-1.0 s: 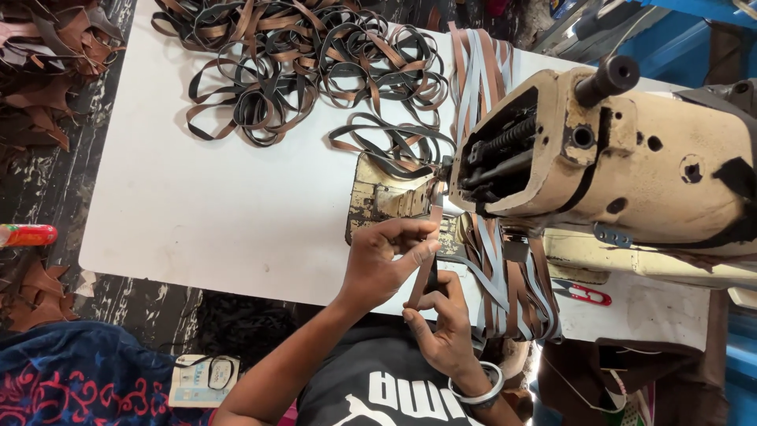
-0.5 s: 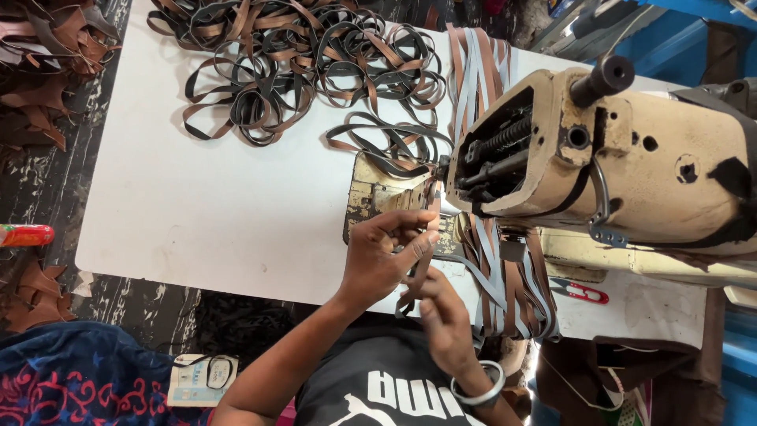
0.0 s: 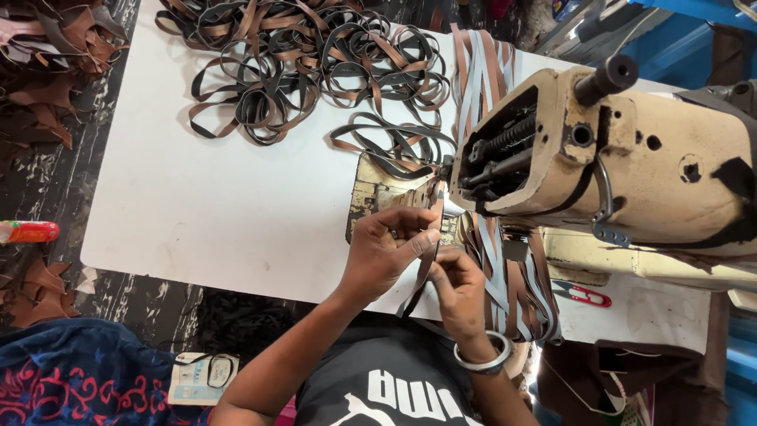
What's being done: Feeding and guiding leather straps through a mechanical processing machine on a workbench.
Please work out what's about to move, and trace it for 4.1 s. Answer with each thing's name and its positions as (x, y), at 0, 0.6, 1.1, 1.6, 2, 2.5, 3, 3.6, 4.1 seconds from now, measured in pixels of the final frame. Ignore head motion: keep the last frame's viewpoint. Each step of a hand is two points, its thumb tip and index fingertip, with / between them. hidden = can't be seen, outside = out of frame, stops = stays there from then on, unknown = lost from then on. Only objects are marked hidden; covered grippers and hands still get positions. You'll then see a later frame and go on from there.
brown leather strap with black backing: (428, 254) (425, 251) (428, 241) (427, 236) (432, 245) (427, 253) (428, 251) (422, 247) (422, 243)
left hand: (432, 235)/(435, 216) (427, 239)/(426, 222) (420, 276)/(421, 267) (422, 277)/(419, 270) (425, 281)/(415, 274) (420, 298)/(423, 303) (423, 300)/(421, 304) (422, 296)/(416, 299) (424, 295)/(418, 297)
right hand: (430, 264)/(428, 262) (413, 290)/(412, 287) (426, 295)/(423, 288) (404, 310)/(405, 316) (413, 317)/(405, 329) (406, 326)/(403, 326) (410, 325)/(409, 328) (411, 322)/(405, 322) (411, 320)/(405, 320)

